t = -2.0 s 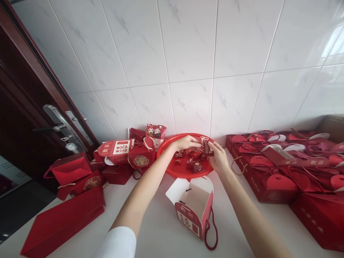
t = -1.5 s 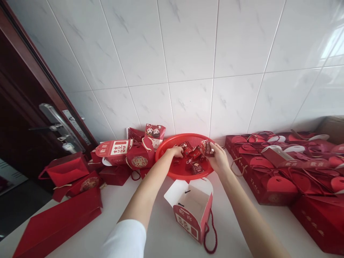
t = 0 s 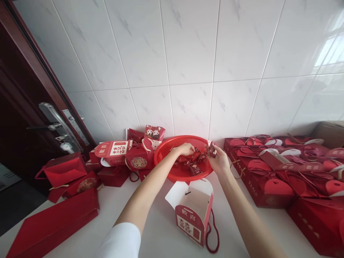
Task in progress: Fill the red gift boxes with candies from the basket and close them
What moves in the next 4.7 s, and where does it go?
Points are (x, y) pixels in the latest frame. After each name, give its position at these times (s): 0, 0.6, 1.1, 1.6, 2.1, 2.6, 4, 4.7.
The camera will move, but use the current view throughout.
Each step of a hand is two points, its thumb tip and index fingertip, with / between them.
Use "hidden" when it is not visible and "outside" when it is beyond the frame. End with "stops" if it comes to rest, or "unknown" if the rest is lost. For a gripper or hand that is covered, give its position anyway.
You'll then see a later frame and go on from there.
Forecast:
red and gold candy packets: hidden hidden (180, 157) (180, 157) (180, 157) (180, 157) (183, 164) (190, 160)
left hand: (191, 154)/(193, 154) (190, 156)/(190, 157) (184, 148)/(186, 152) unknown

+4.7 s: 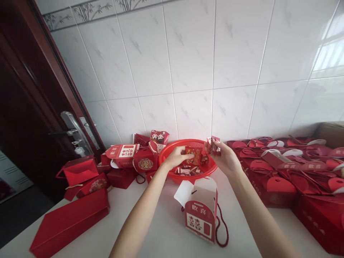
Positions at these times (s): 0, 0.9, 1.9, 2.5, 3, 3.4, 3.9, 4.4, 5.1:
red gift box with white label and red cord handles: (200, 209) (200, 209) (203, 213) (204, 217) (208, 222) stops
red and gold candy packets: (193, 156) (187, 164) (204, 212) (204, 212) hidden hidden hidden hidden hidden
left hand: (196, 156)/(196, 153) (191, 161)/(191, 157) (194, 209)/(192, 194) (199, 223)/(198, 193) (213, 222)/(213, 194) (207, 214)/(208, 185) (208, 216)/(203, 204) (209, 215)/(209, 203) (211, 214)/(208, 204)
right hand: (213, 141)/(213, 142) (200, 175)/(203, 176) (205, 184)/(198, 183) (212, 206)/(211, 204) (216, 203)/(213, 201) (221, 196)/(219, 193) (225, 204)/(229, 210) (228, 217)/(219, 215) (225, 203)/(222, 194)

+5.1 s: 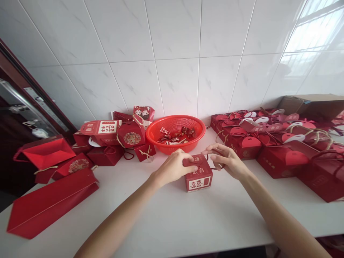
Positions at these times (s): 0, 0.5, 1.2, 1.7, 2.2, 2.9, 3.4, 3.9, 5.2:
red gift box with white label and red cord handles: (197, 173) (196, 172) (196, 171) (200, 166) (216, 166) (260, 161) stops
red gift box with gold emblem and tan rope handles: (132, 135) (132, 135) (132, 135) (132, 135) (132, 135) (132, 135) (132, 135) (131, 135) (192, 168)
left hand: (199, 168)/(195, 163) (184, 146)/(187, 141) (191, 164)/(202, 138) (198, 162)/(193, 150) (210, 175)/(203, 152) (229, 222)/(234, 221) unknown
right hand: (210, 157)/(207, 152) (203, 162)/(200, 162) (191, 151)/(193, 143) (200, 148)/(196, 142) (234, 139)/(235, 138) (270, 139)/(271, 137) (265, 139)/(266, 136) (246, 135)/(243, 135) (198, 148)/(197, 160)

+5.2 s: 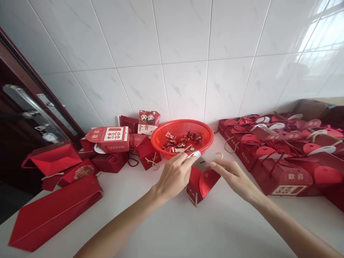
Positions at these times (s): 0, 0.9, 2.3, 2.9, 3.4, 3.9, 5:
red gift box with gold emblem and tan rope handles: (201, 181) (193, 187) (192, 179) stops
left hand: (188, 161)/(199, 157) (177, 197)/(188, 161) (182, 152)/(184, 146) (176, 143)/(174, 139) (174, 147)/(174, 144) (179, 132)/(178, 137) (193, 152)/(193, 146)
right hand: (209, 161)/(207, 173) (210, 194)/(203, 163) (194, 133)/(192, 135) (193, 132)/(192, 133) (193, 134)/(192, 134) (194, 133)/(193, 134) (196, 131)/(195, 128)

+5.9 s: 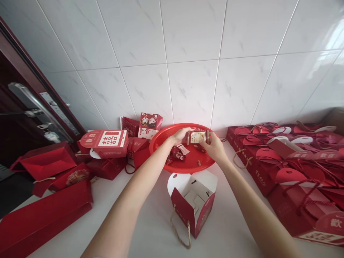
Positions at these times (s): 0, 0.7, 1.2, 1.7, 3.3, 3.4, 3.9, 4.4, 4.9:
handful of red and white wrapped candies: hidden hidden hidden (195, 144) (205, 143) stops
right hand: (201, 140)/(203, 137) (195, 155)/(193, 150) (196, 152)/(194, 149) (200, 147)/(197, 142) (205, 137)/(206, 136) stops

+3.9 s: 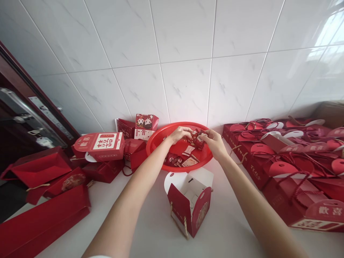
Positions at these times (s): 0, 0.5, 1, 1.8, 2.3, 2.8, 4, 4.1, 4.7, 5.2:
handful of red and white wrapped candies: (198, 140) (198, 139) (200, 140) (201, 139) (204, 139) (204, 139) (205, 136) (205, 136) (206, 136) (202, 136)
left hand: (191, 137)/(194, 135) (194, 133)/(192, 135) (181, 148)/(181, 146) (185, 147)/(188, 142) (195, 151)/(192, 152) (191, 151)/(187, 151) unknown
right hand: (200, 135)/(201, 136) (201, 134)/(202, 135) (200, 135)/(201, 135) (201, 134)/(202, 135) (204, 132)/(207, 131) (204, 131)/(207, 131) (202, 131)/(205, 134) (202, 131)/(206, 134) (205, 131)/(207, 134) (202, 131)/(205, 133)

